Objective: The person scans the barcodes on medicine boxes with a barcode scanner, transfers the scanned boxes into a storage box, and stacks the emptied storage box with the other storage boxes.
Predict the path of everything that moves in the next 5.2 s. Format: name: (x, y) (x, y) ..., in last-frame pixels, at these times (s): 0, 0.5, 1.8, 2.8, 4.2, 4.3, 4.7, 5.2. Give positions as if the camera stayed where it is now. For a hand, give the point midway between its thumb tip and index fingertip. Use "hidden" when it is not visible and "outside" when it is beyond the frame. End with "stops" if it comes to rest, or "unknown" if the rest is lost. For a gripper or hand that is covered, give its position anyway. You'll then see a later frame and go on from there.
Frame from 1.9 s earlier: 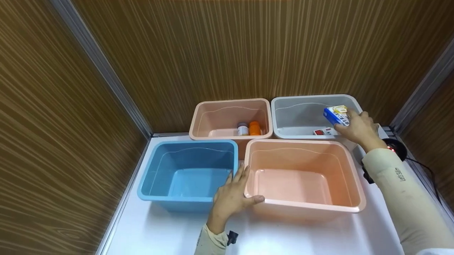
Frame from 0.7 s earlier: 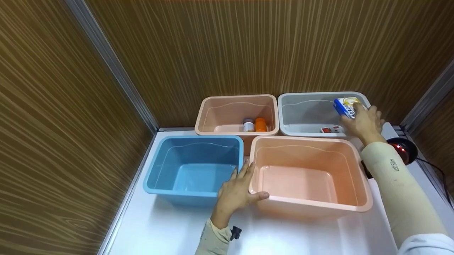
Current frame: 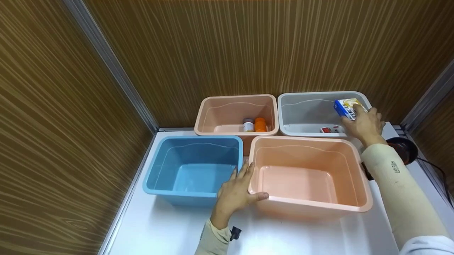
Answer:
blue, white and yellow medicine box: (348, 108) (336, 130) (336, 130) (336, 130) (336, 130) (336, 130) (336, 130) hidden
empty peach plastic storage box: (309, 176) (309, 176) (309, 176) (318, 182) (317, 180) (318, 181) (320, 179) (318, 174)
left hand: (265, 176) (265, 176) (267, 167) (271, 166) (265, 164) (264, 163) (263, 161) (258, 154)
right hand: (351, 108) (351, 110) (365, 141) (369, 174) (373, 168) (374, 168) (379, 166) (383, 160)

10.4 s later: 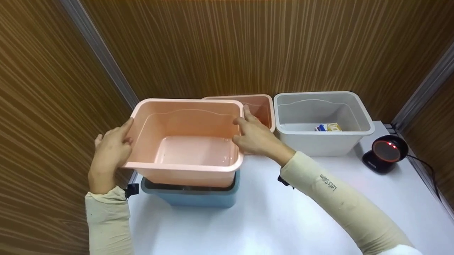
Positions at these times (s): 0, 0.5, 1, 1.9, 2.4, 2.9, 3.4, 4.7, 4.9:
empty peach plastic storage box: hidden (189, 145) (193, 152) (196, 159) (199, 163) stops

